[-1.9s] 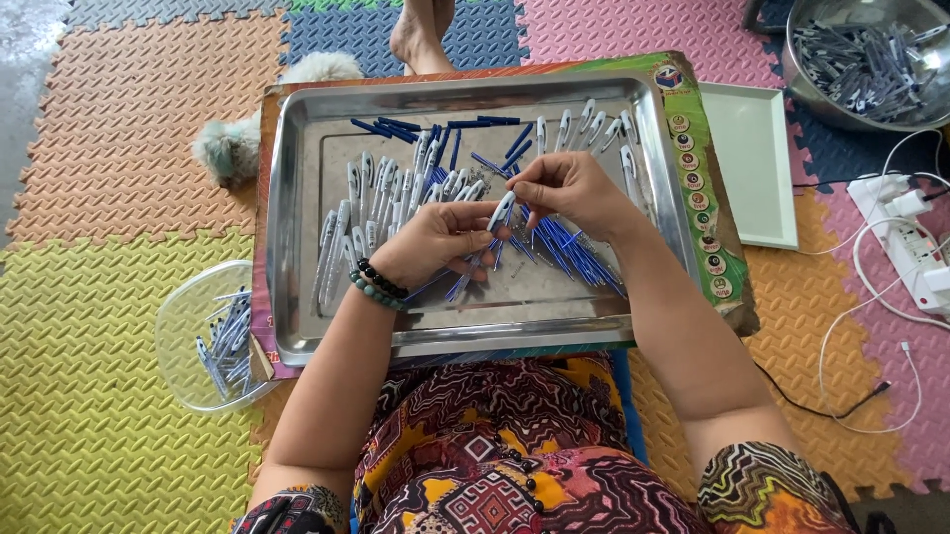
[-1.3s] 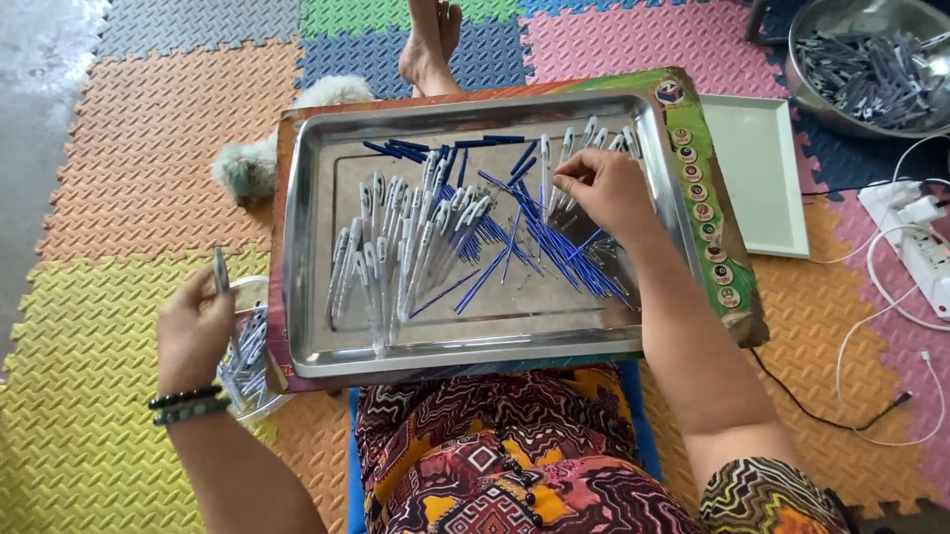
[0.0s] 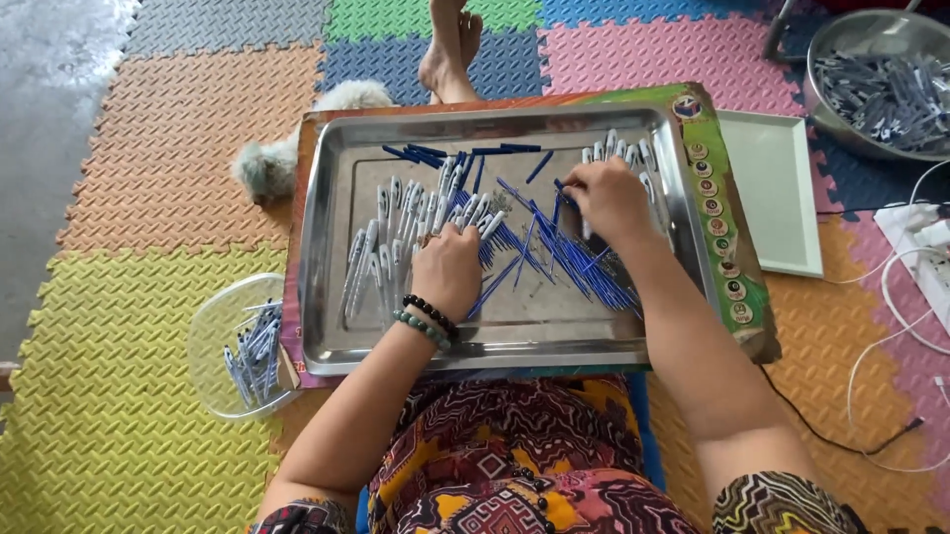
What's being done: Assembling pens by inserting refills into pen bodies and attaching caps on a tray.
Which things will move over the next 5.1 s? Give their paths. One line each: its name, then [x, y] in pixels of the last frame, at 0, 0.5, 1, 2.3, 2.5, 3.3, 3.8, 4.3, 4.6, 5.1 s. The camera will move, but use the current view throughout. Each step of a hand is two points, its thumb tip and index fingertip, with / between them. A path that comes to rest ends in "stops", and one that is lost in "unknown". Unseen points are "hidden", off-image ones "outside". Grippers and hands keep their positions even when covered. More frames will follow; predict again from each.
thin blue ink refill: hidden hidden hidden [515, 195] [519, 185] [540, 166] hidden hidden hidden hidden
dark blue pen plunger: hidden hidden hidden hidden hidden hidden hidden [547, 172] [534, 185] [529, 196]
left hand: [464, 257]/[465, 249] [464, 259]/[468, 256] [497, 244]/[494, 214] [503, 254]/[498, 213] [497, 246]/[492, 211] [505, 256]/[504, 223] stops
right hand: [573, 191]/[569, 186] [557, 192]/[554, 182] [564, 193]/[561, 187] [519, 205]/[523, 197] [529, 195]/[532, 191] [539, 174]/[564, 122] [528, 211]/[541, 208] [547, 164]/[557, 138] [536, 174]/[543, 157] [531, 184]/[537, 174]

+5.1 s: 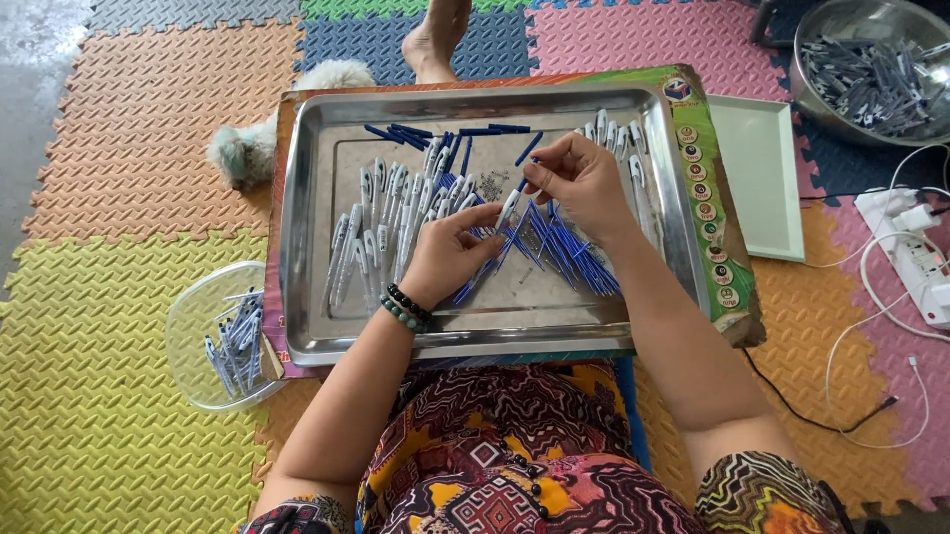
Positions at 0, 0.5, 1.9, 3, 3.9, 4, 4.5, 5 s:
left hand: [497, 243]/[498, 205] [494, 240]/[498, 204] [488, 237]/[495, 204] [237, 290]/[200, 276] [422, 253]/[417, 234] [423, 244]/[420, 223] [498, 228]/[496, 200] [495, 234]/[494, 206]
right hand: [528, 167]/[534, 157] [534, 163]/[538, 157] [525, 179]/[526, 183] [577, 223]/[577, 219] [564, 159]/[565, 157] [567, 150]/[568, 148] [531, 174]/[534, 170] [530, 180]/[529, 178]

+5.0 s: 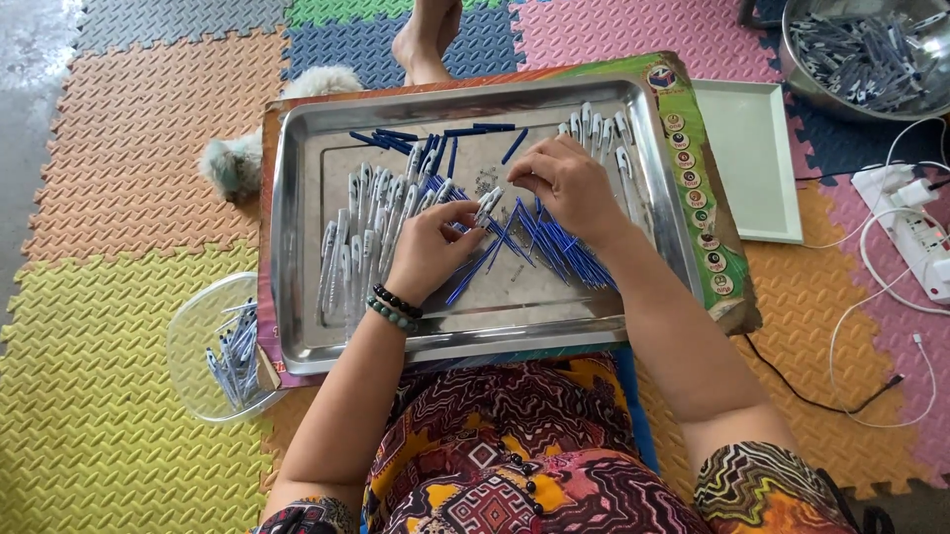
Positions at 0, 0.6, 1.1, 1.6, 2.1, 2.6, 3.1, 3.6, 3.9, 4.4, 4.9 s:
white and clear pen barrel: [478, 217] [481, 221] [487, 238] [487, 242] [488, 240] [477, 220] [468, 211] [494, 243] [460, 251] [468, 269] [486, 233]
thin blue ink refill: hidden hidden hidden [537, 168] [519, 171] [516, 175] [513, 179] [511, 182] [556, 154] stops
dark blue pen plunger: hidden hidden hidden hidden hidden hidden [514, 147] [519, 146] [602, 92] stops
left hand: [481, 236]/[478, 207] [484, 240]/[482, 211] [483, 250]/[488, 225] [486, 253]/[491, 224] [485, 252]/[491, 221] [470, 226]/[473, 184] [459, 209]/[464, 174] [489, 240]/[495, 188] [480, 239]/[494, 243] [485, 249]/[481, 260] [491, 246]/[492, 231]
right hand: [512, 180]/[511, 178] [562, 175]/[572, 173] [514, 197]/[533, 201] [559, 125]/[552, 129] [543, 130]/[539, 137] [524, 194]/[539, 194] [514, 162]/[521, 140] [517, 165]/[527, 154] [590, 111]/[602, 103] stops

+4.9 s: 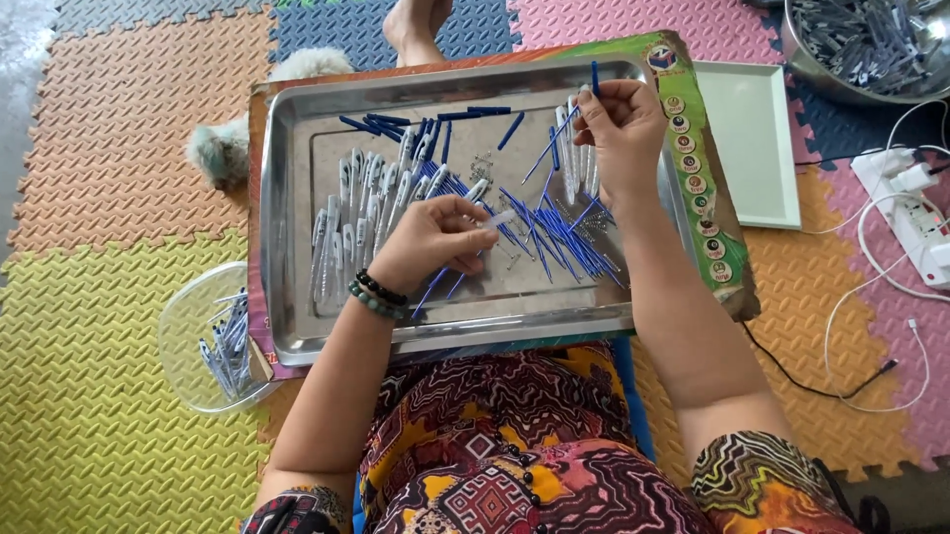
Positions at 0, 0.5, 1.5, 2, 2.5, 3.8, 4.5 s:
white and clear pen barrel: [484, 225] [483, 214] hidden hidden [461, 207] [464, 184] hidden
left hand: [489, 238]/[490, 223] [495, 236]/[495, 227] [487, 232]/[486, 230] [489, 238]/[492, 229] [488, 231]/[495, 220] [497, 223]/[483, 220] [493, 249]/[483, 241]

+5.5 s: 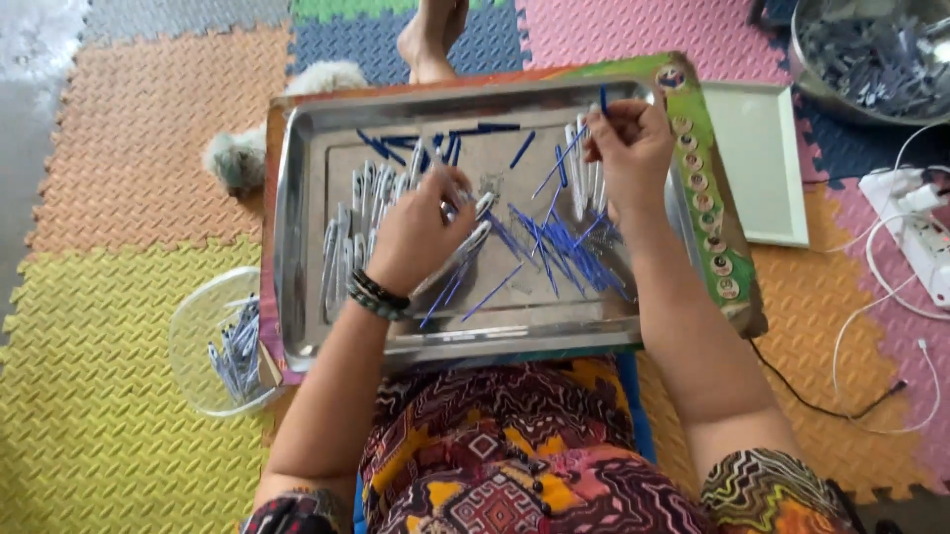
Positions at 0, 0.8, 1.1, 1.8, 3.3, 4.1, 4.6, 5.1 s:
white and clear pen barrel: hidden [410, 220] [486, 234] [487, 229] [460, 237] [472, 223] [488, 233] [489, 231]
thin blue ink refill: [560, 162] [559, 156] [550, 154] [511, 185] hidden hidden [496, 183] [496, 183]
dark blue pen plunger: [603, 102] [608, 100] [609, 98] [528, 148] [523, 177] [533, 175] stops
left hand: [465, 208]/[460, 186] [454, 258]/[456, 241] [484, 247]/[488, 223] [481, 253]/[489, 221] [465, 251]/[483, 241] [470, 227]/[484, 221] [493, 224]/[491, 191] [493, 228]/[492, 196]
right hand: [594, 118]/[607, 110] [595, 116]/[611, 112] [594, 117]/[612, 110] [523, 169]/[528, 160] [522, 201]/[525, 195] [520, 218]/[522, 215] [517, 163]/[525, 154] [505, 191]/[506, 182]

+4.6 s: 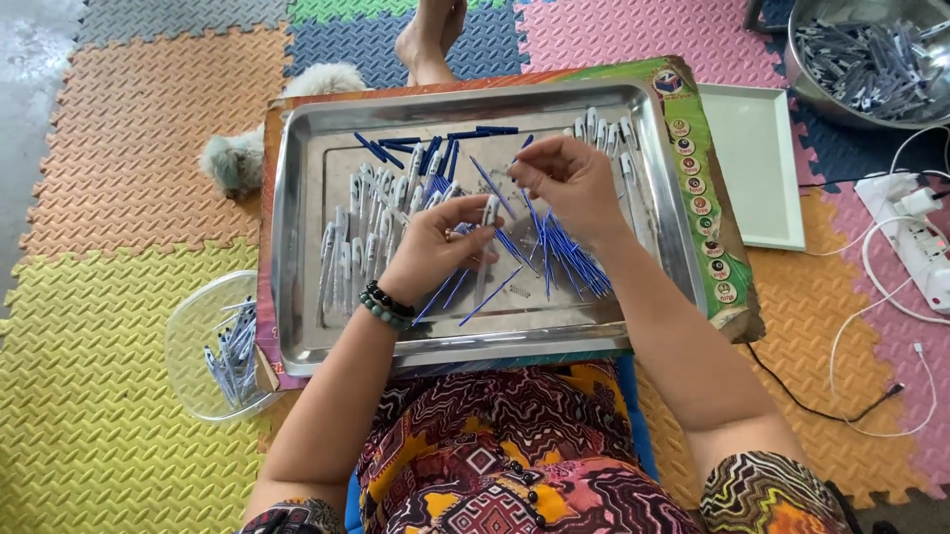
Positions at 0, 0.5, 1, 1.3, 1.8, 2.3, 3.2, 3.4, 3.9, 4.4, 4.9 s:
thin blue ink refill: [493, 188] [493, 188] [503, 193] [511, 174] [519, 182] hidden hidden hidden hidden hidden hidden
dark blue pen plunger: [530, 180] [530, 180] [530, 180] [530, 180] [530, 180] [527, 181] [507, 202] [507, 196] [507, 197] [497, 202] hidden
left hand: [490, 229]/[488, 196] [490, 232]/[490, 201] [476, 219]/[470, 183] [477, 227]/[472, 193] [481, 241]/[484, 206] [485, 241]/[484, 193] [483, 248]/[486, 219] [485, 244]/[486, 217] [486, 242]/[487, 216] stops
right hand: [514, 169]/[522, 159] [502, 196]/[503, 187] [515, 201]/[521, 199] [539, 161]/[532, 157] [546, 152]/[538, 152] [541, 184]/[538, 170] [513, 194]/[514, 178] [515, 180]/[517, 177] [514, 183]/[515, 181] [504, 196]/[499, 202] [504, 200]/[495, 200]

